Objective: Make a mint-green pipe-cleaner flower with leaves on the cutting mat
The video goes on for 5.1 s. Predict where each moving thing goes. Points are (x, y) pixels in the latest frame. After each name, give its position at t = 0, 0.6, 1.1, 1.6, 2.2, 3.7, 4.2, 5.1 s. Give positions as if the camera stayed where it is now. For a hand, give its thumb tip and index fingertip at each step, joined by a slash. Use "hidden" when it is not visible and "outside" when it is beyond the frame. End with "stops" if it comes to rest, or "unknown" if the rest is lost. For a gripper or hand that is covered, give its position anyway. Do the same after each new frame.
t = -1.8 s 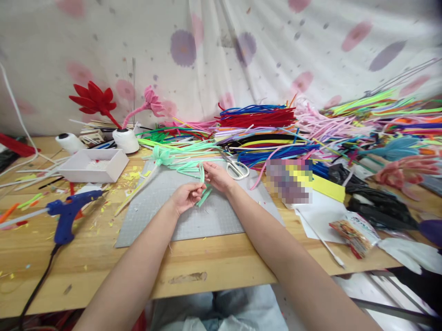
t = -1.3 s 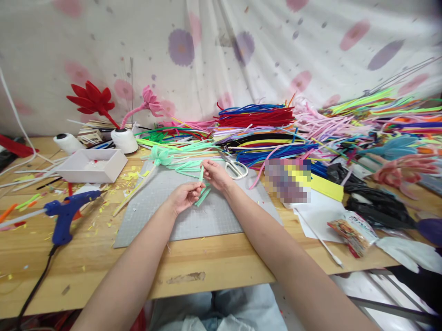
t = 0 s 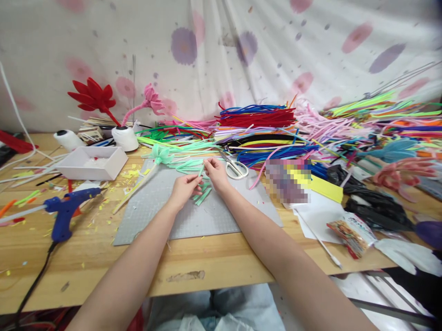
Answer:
mint-green pipe cleaner piece: (200, 172) (200, 184) (200, 184) (200, 184) hidden hidden hidden hidden
mint-green pipe cleaner piece: hidden (200, 170) (200, 171) (196, 170) (194, 172) (206, 174) (200, 183) hidden
left hand: (202, 176)/(202, 177) (189, 178)/(190, 178) (186, 174)/(190, 166) (189, 171)/(194, 173) (199, 179)/(201, 180) (204, 183)/(209, 181) (190, 179)/(186, 174) (197, 175)/(199, 174)
right hand: (204, 160)/(207, 166) (209, 172)/(210, 174) (213, 172)/(214, 173) (204, 173)/(206, 175) (199, 175)/(201, 176) (205, 163)/(205, 165) (209, 164)/(214, 172) (207, 162)/(206, 165)

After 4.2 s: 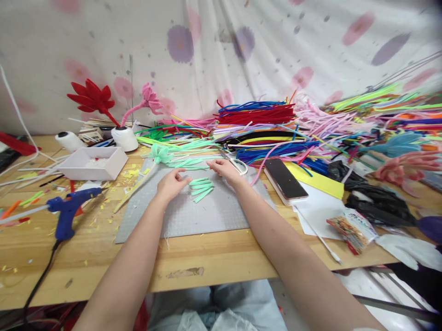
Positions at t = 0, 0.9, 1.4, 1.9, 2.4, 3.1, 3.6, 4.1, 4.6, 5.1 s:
mint-green pipe cleaner piece: (196, 168) (201, 165) (211, 191) stops
left hand: (189, 178)/(185, 172) (196, 174)/(198, 173) (183, 169)/(186, 166) (182, 169)/(185, 168) (191, 175)/(190, 173) (185, 172)/(185, 173) (192, 164)/(193, 166) (200, 175)/(199, 175) (203, 178)/(203, 178) (206, 181)/(205, 182)
right hand: (208, 162)/(212, 170) (206, 160)/(204, 163) (209, 163)/(209, 166) (209, 169)/(207, 167) (206, 173)/(202, 169) (203, 172)/(205, 170) (207, 162)/(209, 167) (202, 165)/(206, 167) (199, 171)/(203, 171) (203, 166)/(203, 170)

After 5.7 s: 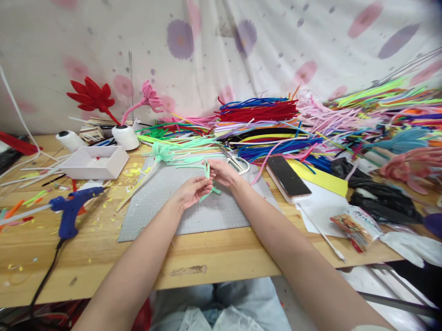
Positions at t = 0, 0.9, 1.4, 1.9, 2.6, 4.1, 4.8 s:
mint-green pipe cleaner piece: (207, 170) (201, 178) hidden hidden hidden hidden hidden
mint-green pipe cleaner piece: hidden (193, 166) (198, 170) (198, 159) (199, 169) (206, 169) (200, 178)
left hand: (209, 180)/(210, 179) (191, 176)/(192, 173) (185, 169)/(185, 169) (189, 162)/(190, 162) (198, 173)/(200, 171) (207, 177)/(208, 177) (184, 167)/(182, 162)

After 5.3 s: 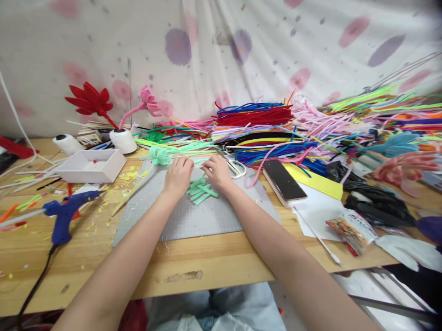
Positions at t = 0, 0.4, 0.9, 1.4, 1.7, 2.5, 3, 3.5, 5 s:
mint-green pipe cleaner piece: (198, 165) (194, 163) (196, 169) (198, 173) (199, 174) (195, 162) (193, 174) (193, 172) (203, 174)
left hand: (192, 167)/(192, 166) (188, 169)/(190, 168) (195, 173)/(196, 174) (199, 178)/(200, 180) (201, 180)/(201, 178) (193, 173)/(194, 174) (195, 174)/(194, 176) (198, 177)/(197, 178) (204, 184)/(206, 183)
right hand: (201, 168)/(201, 167) (202, 162)/(202, 164) (197, 166)/(199, 167) (197, 165)/(198, 166) (197, 163)/(200, 166) (201, 166)/(202, 161) (194, 172)/(196, 173) (194, 173)/(196, 175) (201, 163)/(196, 168)

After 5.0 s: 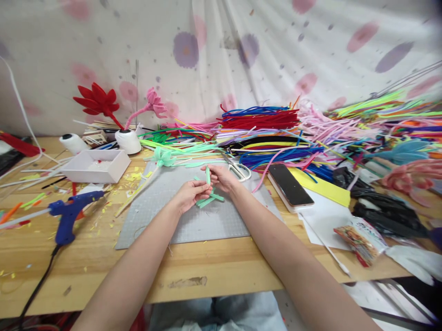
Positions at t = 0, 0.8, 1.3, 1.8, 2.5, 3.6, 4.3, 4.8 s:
mint-green pipe cleaner piece: (208, 177) (198, 175) hidden hidden hidden hidden hidden hidden
mint-green pipe cleaner piece: hidden hidden hidden (192, 164) (185, 163) (194, 173) (198, 173) (200, 171)
left hand: (209, 186)/(211, 185) (194, 178)/(194, 182) (203, 189)/(207, 181) (176, 171)/(169, 167) (178, 174)/(178, 169) (194, 175)/(195, 172) (197, 176)/(197, 184) (201, 177)/(199, 184)
right hand: (207, 165)/(202, 170) (205, 169)/(203, 170) (213, 165)/(217, 176) (210, 167)/(211, 174) (191, 169)/(192, 171) (195, 171)/(197, 171) (202, 169)/(202, 170) (202, 166)/(203, 168)

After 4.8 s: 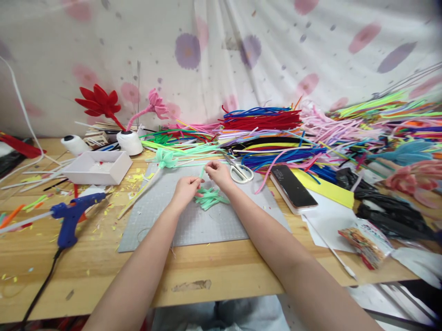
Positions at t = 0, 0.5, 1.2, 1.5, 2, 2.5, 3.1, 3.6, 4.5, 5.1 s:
white-handled scissors: (238, 169) (238, 169) (238, 169) (238, 169) (238, 169) (238, 169) (235, 167) (236, 168) (212, 181) (211, 181)
mint-green pipe cleaner piece: (202, 173) (203, 173) (203, 172) (204, 174) (201, 176) (196, 187) (188, 179) (184, 179) (182, 188) (183, 189)
left hand: (204, 179)/(202, 185) (202, 181)/(207, 181) (199, 180)/(204, 178) (201, 180)/(207, 179) (197, 180)/(204, 180) (201, 176)/(202, 180) (195, 175)/(192, 176) (192, 177)/(190, 175) (187, 181)/(187, 183) (187, 182)/(187, 183)
right hand: (205, 168)/(206, 169) (204, 166)/(205, 169) (205, 165)/(205, 168) (204, 165)/(205, 168) (204, 166)/(206, 169) (197, 172)/(199, 176) (233, 170)/(234, 164) (241, 172)/(242, 171) (213, 188)/(216, 180) (212, 188)/(216, 181)

